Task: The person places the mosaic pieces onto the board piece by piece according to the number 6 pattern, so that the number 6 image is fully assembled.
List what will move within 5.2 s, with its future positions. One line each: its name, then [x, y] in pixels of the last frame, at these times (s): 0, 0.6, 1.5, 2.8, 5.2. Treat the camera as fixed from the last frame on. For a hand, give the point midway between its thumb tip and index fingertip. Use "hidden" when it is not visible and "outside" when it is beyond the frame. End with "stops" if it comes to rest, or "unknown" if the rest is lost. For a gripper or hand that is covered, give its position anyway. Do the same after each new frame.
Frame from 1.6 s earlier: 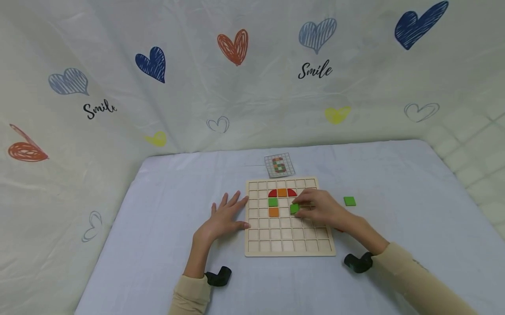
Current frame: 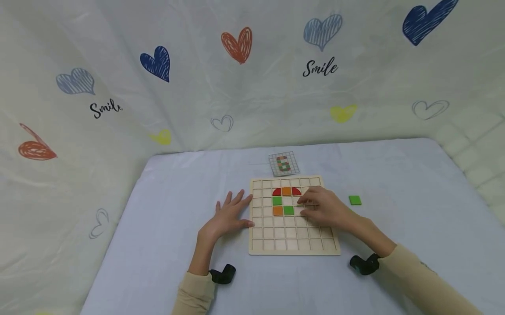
red quarter-circle tile: hidden hidden [333, 207] [326, 204] [299, 210]
right hand: [308, 211] [334, 215] [343, 211] [329, 207] [310, 210]

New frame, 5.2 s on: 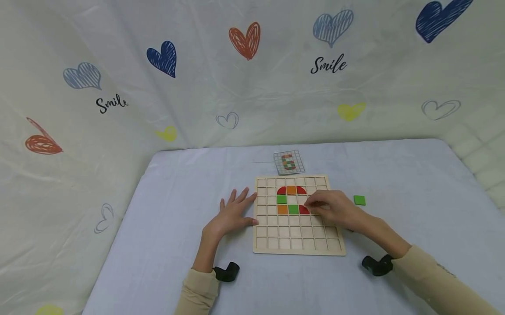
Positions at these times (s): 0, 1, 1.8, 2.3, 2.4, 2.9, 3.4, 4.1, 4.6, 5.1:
green square tile: [360, 200] [360, 200] [360, 199] [359, 197] [358, 197] [355, 199] [345, 205] [330, 212] [317, 216] [308, 219]
right hand: [315, 210] [352, 202] [364, 200] [364, 199] [364, 199] [363, 202] [354, 207] [338, 215] [324, 219] [314, 222]

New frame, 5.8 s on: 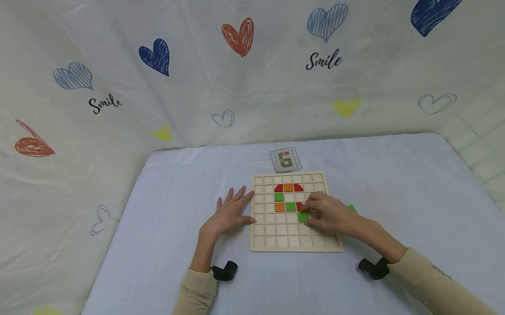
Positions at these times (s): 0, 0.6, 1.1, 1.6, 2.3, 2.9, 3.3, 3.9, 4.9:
red quarter-circle tile: hidden hidden hidden [348, 222] [349, 223] [349, 224] [346, 221] [329, 222] [309, 228]
right hand: [310, 220] [332, 219] [349, 220] [355, 225] [356, 228] [352, 228] [350, 225] [333, 226] [316, 230]

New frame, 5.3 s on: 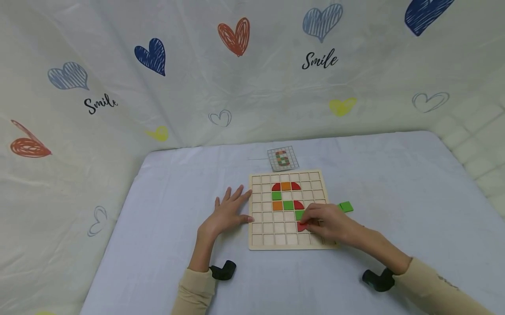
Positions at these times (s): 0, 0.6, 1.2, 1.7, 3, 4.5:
green square tile: hidden hidden hidden [338, 211] [337, 210] [310, 215]
right hand: [309, 229] [313, 227] [335, 221] [345, 216] [341, 214] [317, 218]

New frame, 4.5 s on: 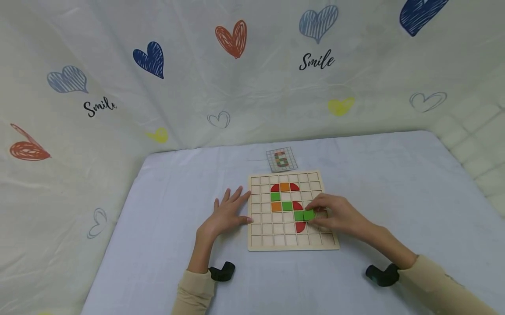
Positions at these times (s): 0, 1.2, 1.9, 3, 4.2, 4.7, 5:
green square tile: [309, 215] [290, 227] stops
red quarter-circle tile: [356, 230] [356, 230] hidden [357, 228] [347, 225] [327, 221] [314, 219]
right hand: [315, 219] [295, 231] [320, 227] [362, 233] [348, 230] [330, 226] [317, 222]

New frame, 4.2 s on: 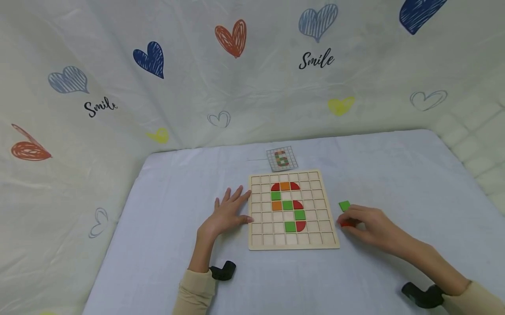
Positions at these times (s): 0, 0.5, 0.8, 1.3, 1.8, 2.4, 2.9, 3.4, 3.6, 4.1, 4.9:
red quarter-circle tile: [347, 224] [327, 220] [314, 218] [296, 220] [281, 225] stops
right hand: [348, 229] [330, 225] [317, 221] [298, 220] [284, 224] [281, 228] [283, 230] [288, 226] [295, 222] [322, 216] [350, 210]

